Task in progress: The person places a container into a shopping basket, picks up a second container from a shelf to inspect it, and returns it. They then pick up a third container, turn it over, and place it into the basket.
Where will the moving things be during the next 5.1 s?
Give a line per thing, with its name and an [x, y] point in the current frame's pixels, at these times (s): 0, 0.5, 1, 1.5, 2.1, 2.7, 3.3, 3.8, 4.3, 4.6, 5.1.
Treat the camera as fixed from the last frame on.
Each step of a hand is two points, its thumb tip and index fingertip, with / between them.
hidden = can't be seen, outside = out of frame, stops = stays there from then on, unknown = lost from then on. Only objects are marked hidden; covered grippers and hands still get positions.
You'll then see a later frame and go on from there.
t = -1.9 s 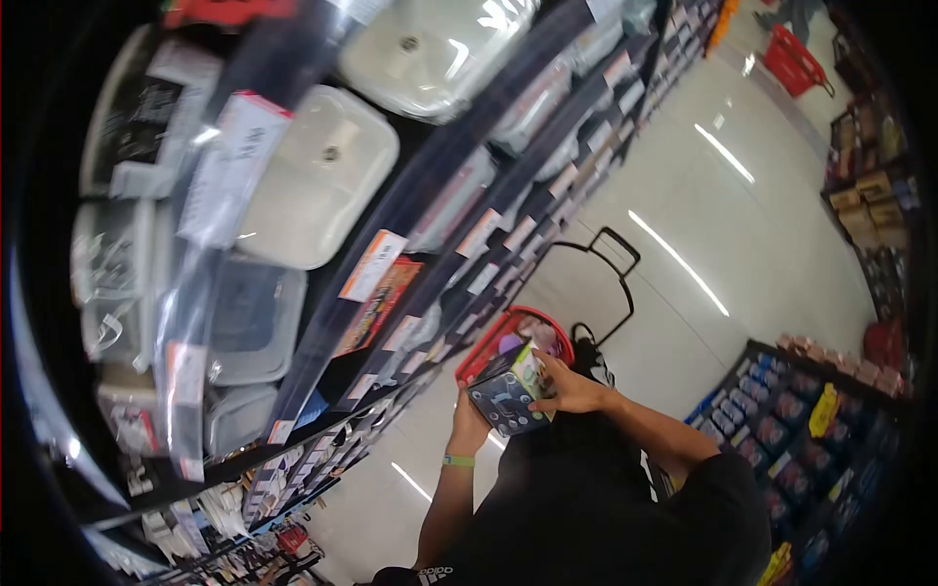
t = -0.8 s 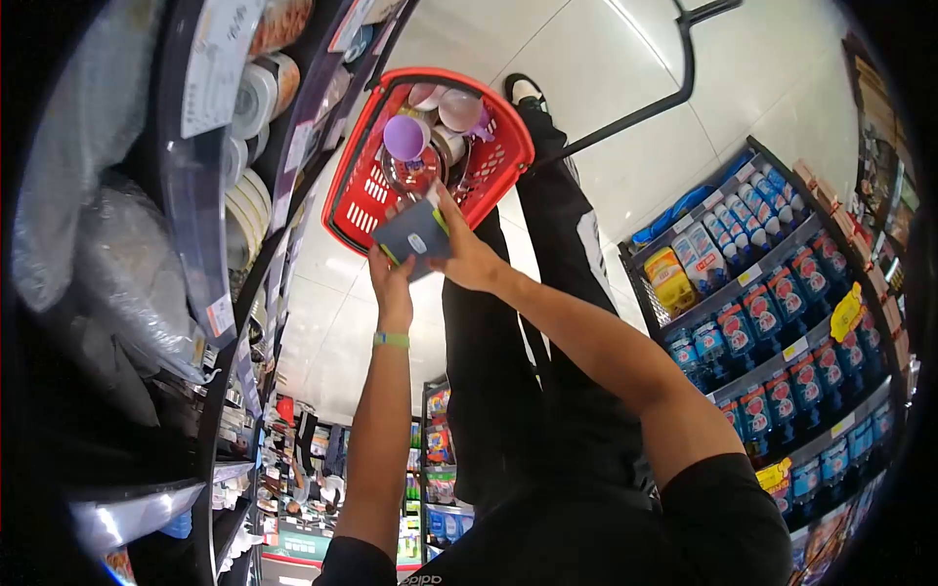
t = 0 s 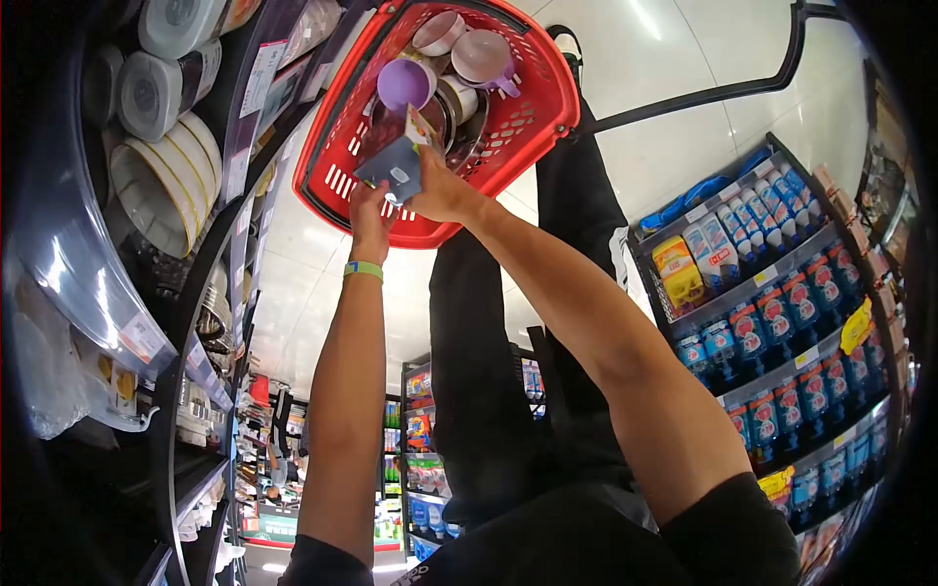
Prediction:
dark gray and green boxed container: [399, 161] [389, 131] stops
left hand: [384, 184]/[375, 174] [439, 196]/[428, 177] [440, 340]/[442, 316] [384, 466]/[388, 443] [362, 462]/[365, 445] [341, 453]/[345, 433] [304, 486]/[299, 464] unknown
right hand: [409, 195]/[420, 145] [455, 236]/[451, 225] [666, 303]/[664, 298] [680, 365]/[681, 328] [573, 504]/[586, 456] [564, 398]/[579, 365] unknown

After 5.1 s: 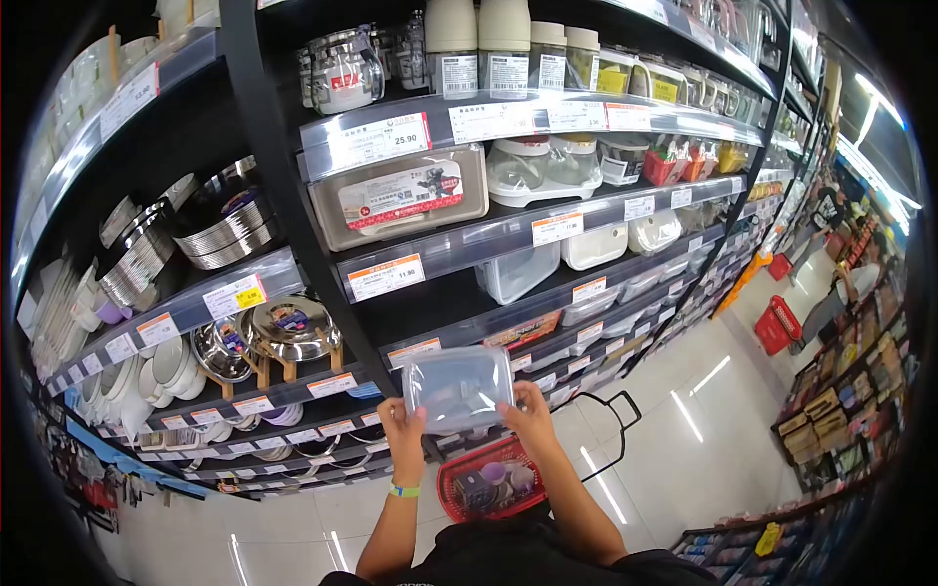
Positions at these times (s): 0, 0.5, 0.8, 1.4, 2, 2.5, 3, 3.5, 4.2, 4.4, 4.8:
clear lidded container with red and white label: [457, 387] [490, 388] [532, 403] [584, 399] [598, 414] [608, 395] [617, 434] [629, 426] [630, 403] [622, 419] [629, 412]
left hand: [420, 412]/[403, 402] [467, 438]/[435, 385] [538, 415]/[490, 366] [610, 416]/[603, 408] [629, 448]/[622, 439] [656, 415]/[622, 376] [654, 445]/[603, 423] [686, 450]/[613, 413] [691, 437]/[638, 386] [672, 450]/[630, 404] [666, 420]/[646, 395]
right hand: [501, 404]/[511, 386] [545, 412]/[562, 365] [609, 404]/[621, 340] [651, 389]/[642, 318] [708, 406]/[661, 328] [718, 393]/[690, 327] [717, 405]/[677, 349] [721, 410]/[689, 354] [702, 400]/[679, 342] [699, 409]/[671, 347] [713, 405]/[687, 345]

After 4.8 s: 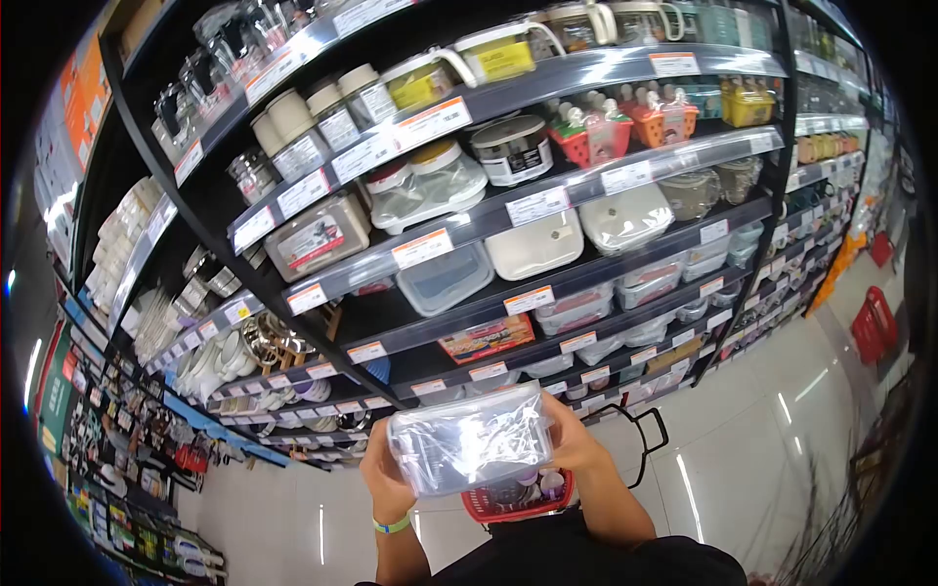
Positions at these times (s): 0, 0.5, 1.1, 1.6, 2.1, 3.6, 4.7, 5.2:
clear lidded container with red and white label: [469, 441] [466, 417] [445, 408] [443, 413] [424, 425] [449, 431] [454, 426] [443, 430]
left hand: [436, 459]/[406, 422] [443, 479]/[415, 415] [451, 458]/[431, 427] [451, 462]/[419, 421] [425, 478]/[359, 419] [401, 460]/[360, 433] [374, 453]/[363, 440] [370, 461]/[365, 462]
right hand: [522, 474]/[511, 387] [519, 468]/[511, 397] [515, 450]/[504, 392] [501, 457]/[501, 380] [479, 465]/[473, 399] [511, 456]/[511, 372] [514, 452]/[513, 374] [518, 418]/[500, 386]

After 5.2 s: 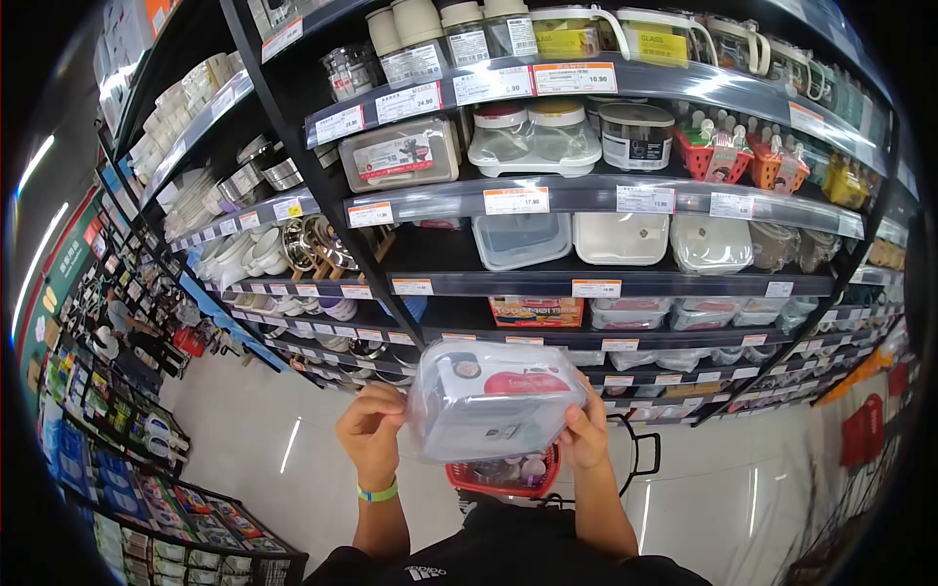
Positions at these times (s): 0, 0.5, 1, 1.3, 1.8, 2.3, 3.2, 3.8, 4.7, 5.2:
clear lidded container with red and white label: [492, 400] [514, 388] [517, 376] [513, 381] [506, 393] [515, 388] [513, 387] [510, 390] [515, 389] [524, 382]
left hand: [405, 414]/[396, 411] [440, 400]/[429, 388] [435, 388]/[427, 371] [427, 389]/[422, 373] [417, 405]/[414, 382] [420, 400]/[404, 386] [428, 396]/[425, 388] [423, 388]/[410, 380] [416, 405]/[421, 402] [428, 393]/[430, 385]
right hand: [574, 410]/[557, 369] [587, 394]/[572, 364] [586, 395]/[583, 359] [582, 402]/[580, 362] [573, 413]/[573, 367] [587, 413]/[584, 368] [579, 418]/[583, 368] [566, 429]/[586, 367] [587, 417]/[586, 367] [593, 410]/[590, 366]

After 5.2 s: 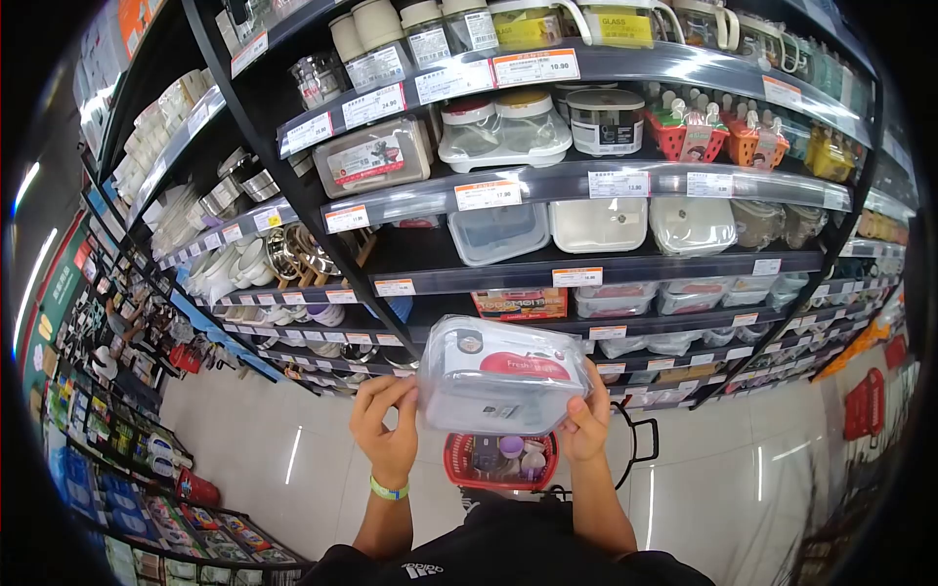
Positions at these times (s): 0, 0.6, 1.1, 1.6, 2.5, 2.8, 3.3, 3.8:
clear lidded container with red and white label: [503, 375] [510, 376] [506, 377] [511, 377] [510, 375] [511, 381] [503, 405] [493, 408]
left hand: [408, 391]/[409, 384] [406, 393]/[408, 391] [413, 407]/[407, 401] [417, 398]/[410, 395] [429, 415]/[424, 399] [415, 407]/[421, 402] [410, 402]/[431, 376] [417, 384]/[442, 360]
right hand: [574, 399]/[571, 356] [587, 387]/[573, 355] [587, 391]/[571, 358] [590, 387]/[572, 364] [586, 405]/[589, 356] [573, 424]/[595, 360] [558, 455]/[590, 368] [551, 449]/[567, 371]

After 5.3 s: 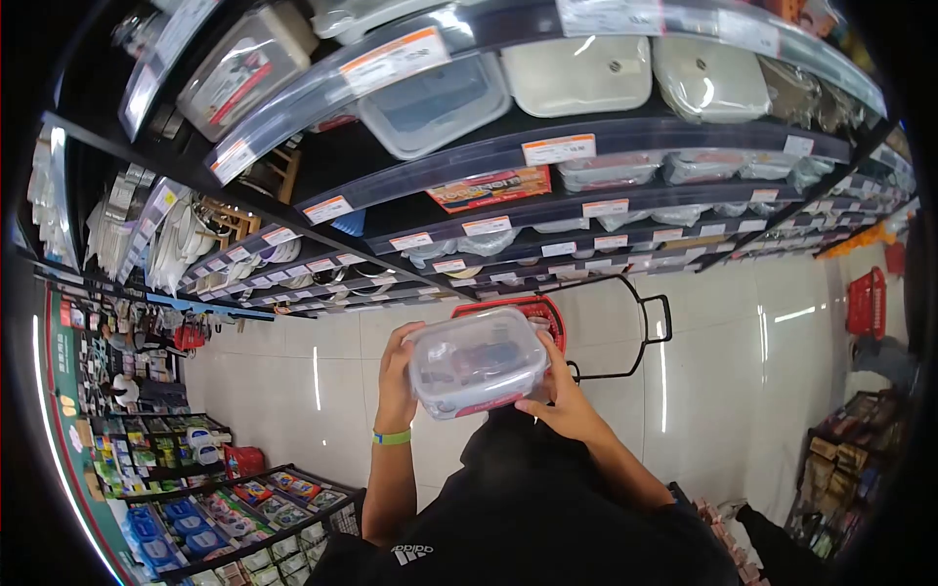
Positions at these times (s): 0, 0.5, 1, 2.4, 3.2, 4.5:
clear lidded container with red and white label: [476, 362] [380, 353] [371, 346] [424, 410] [426, 412] [469, 392]
left hand: [410, 344]/[422, 326] [313, 345]/[323, 315] [328, 332]/[338, 302] [389, 393]/[400, 388] [392, 399]/[406, 395] [441, 394]/[441, 396]
right hand: [521, 405]/[540, 334] [463, 374]/[458, 327] [422, 367]/[437, 322] [446, 415]/[462, 412] [444, 428]/[462, 417] [486, 400]/[498, 403]

